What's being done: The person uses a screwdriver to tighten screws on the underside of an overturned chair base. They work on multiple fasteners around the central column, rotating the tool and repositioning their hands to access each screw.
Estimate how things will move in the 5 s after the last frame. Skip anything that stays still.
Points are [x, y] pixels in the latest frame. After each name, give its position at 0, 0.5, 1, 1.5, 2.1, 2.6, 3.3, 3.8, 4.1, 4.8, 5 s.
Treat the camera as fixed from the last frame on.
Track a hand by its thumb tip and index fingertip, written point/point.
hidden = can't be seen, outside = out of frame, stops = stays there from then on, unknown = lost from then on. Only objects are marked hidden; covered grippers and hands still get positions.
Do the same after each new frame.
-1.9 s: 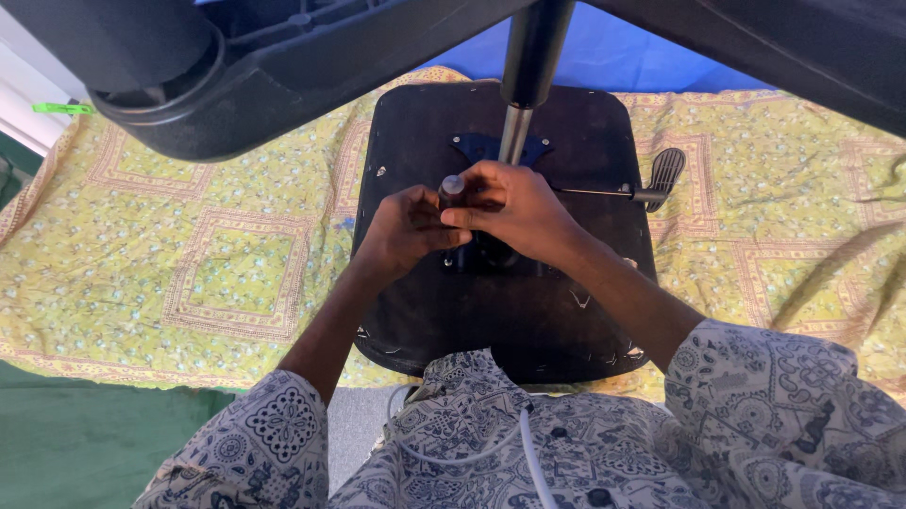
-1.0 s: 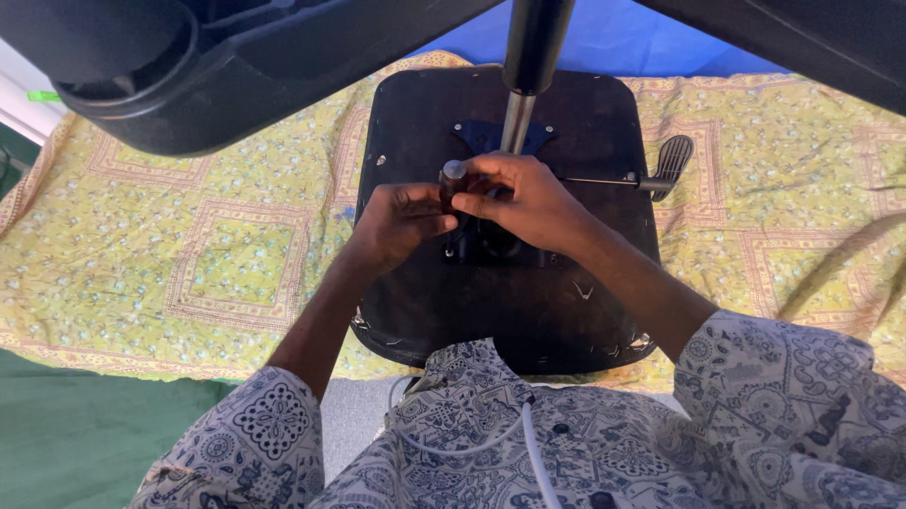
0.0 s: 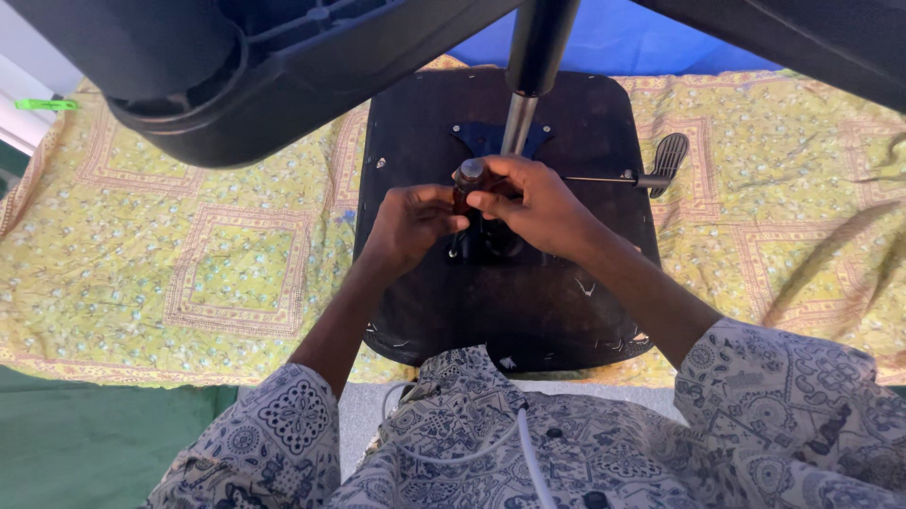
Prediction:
screwdriver with dark red handle: [466, 188] [467, 189] [473, 189] [460, 184] [461, 188] [455, 191] [451, 200] [463, 189] stops
right hand: [472, 199]/[464, 172] [476, 203]/[464, 177] [482, 202]/[468, 177] [460, 207]/[461, 175] [461, 210]/[462, 179] [469, 207]/[455, 174] [466, 211]/[451, 185] [468, 210]/[465, 179] [466, 214]/[464, 179] [467, 209]/[463, 180] [461, 213]/[470, 184]

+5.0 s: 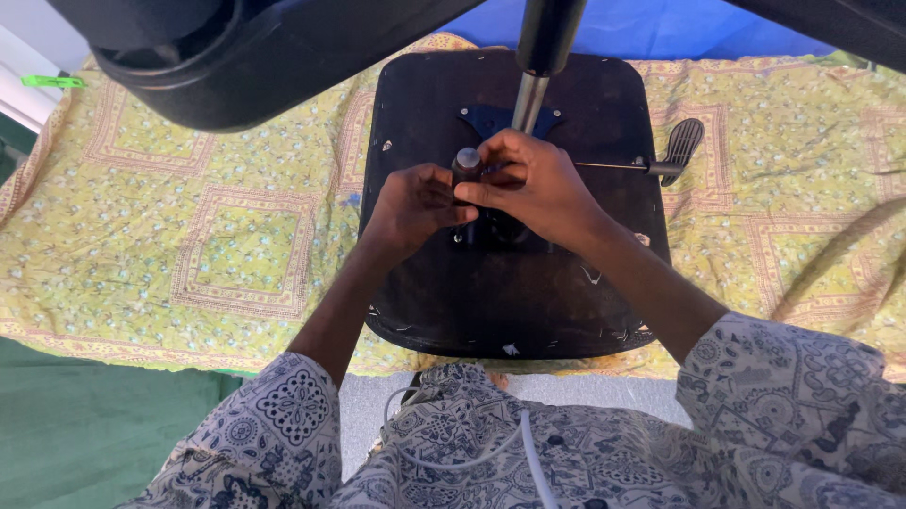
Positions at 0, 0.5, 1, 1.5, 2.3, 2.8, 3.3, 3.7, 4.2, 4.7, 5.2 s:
right hand: [466, 194]/[476, 165] [465, 192]/[466, 157] [466, 201]/[454, 168] [465, 197]/[475, 169] [461, 201]/[461, 173] [461, 199]/[469, 166] [473, 191]/[461, 149] [466, 194]/[470, 163] [470, 194]/[477, 153] [476, 189]/[464, 156] [471, 188]/[469, 157]

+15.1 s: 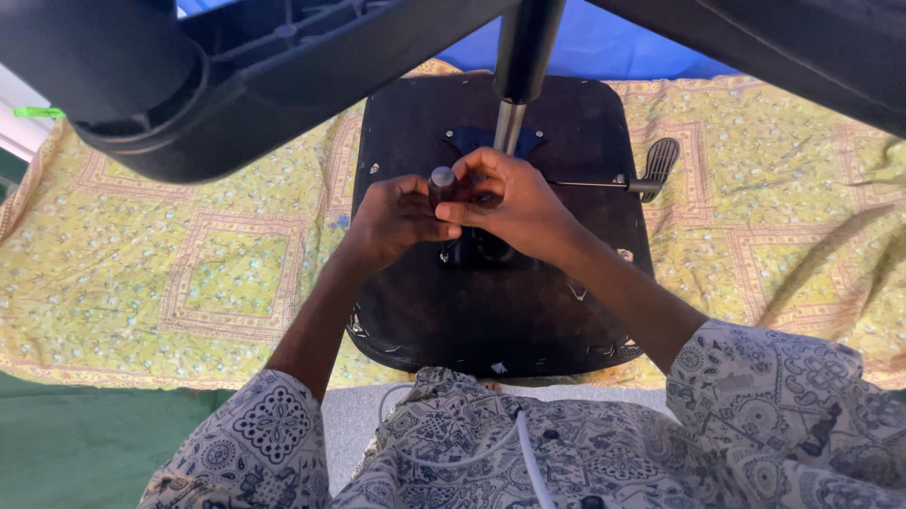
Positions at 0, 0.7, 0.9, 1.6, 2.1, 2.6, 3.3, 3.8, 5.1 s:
left hand: [453, 231]/[449, 203] [449, 234]/[450, 201] [447, 233]/[446, 207] [447, 230]/[447, 208] [440, 229]/[437, 206] [437, 218]/[437, 193] [456, 229]/[446, 203] [445, 226]/[436, 203] [443, 222]/[446, 201]

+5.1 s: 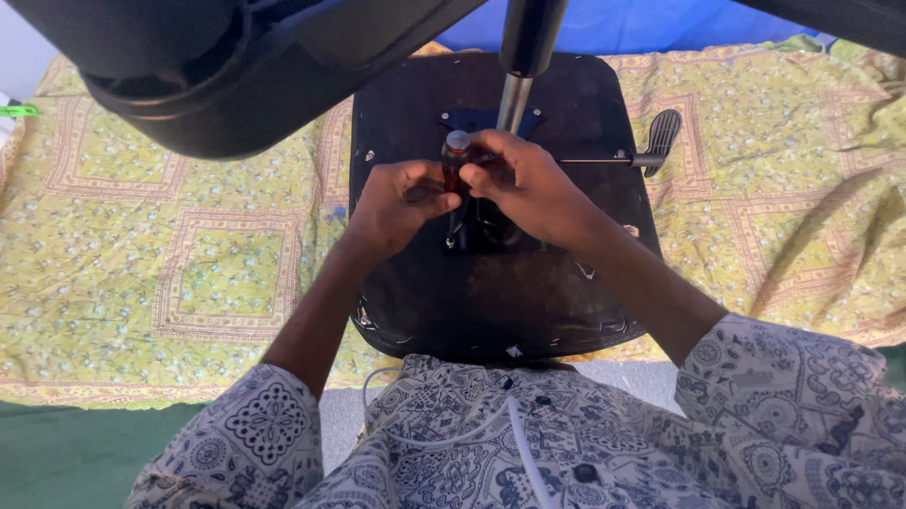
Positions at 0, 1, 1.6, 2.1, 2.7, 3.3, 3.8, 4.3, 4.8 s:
right hand: [462, 175]/[454, 145] [455, 184]/[468, 149] [461, 178]/[453, 142] [457, 177]/[454, 144] [444, 185]/[451, 156] [452, 179]/[457, 146] [468, 174]/[468, 137] [469, 174]/[464, 136] [453, 185]/[462, 143]

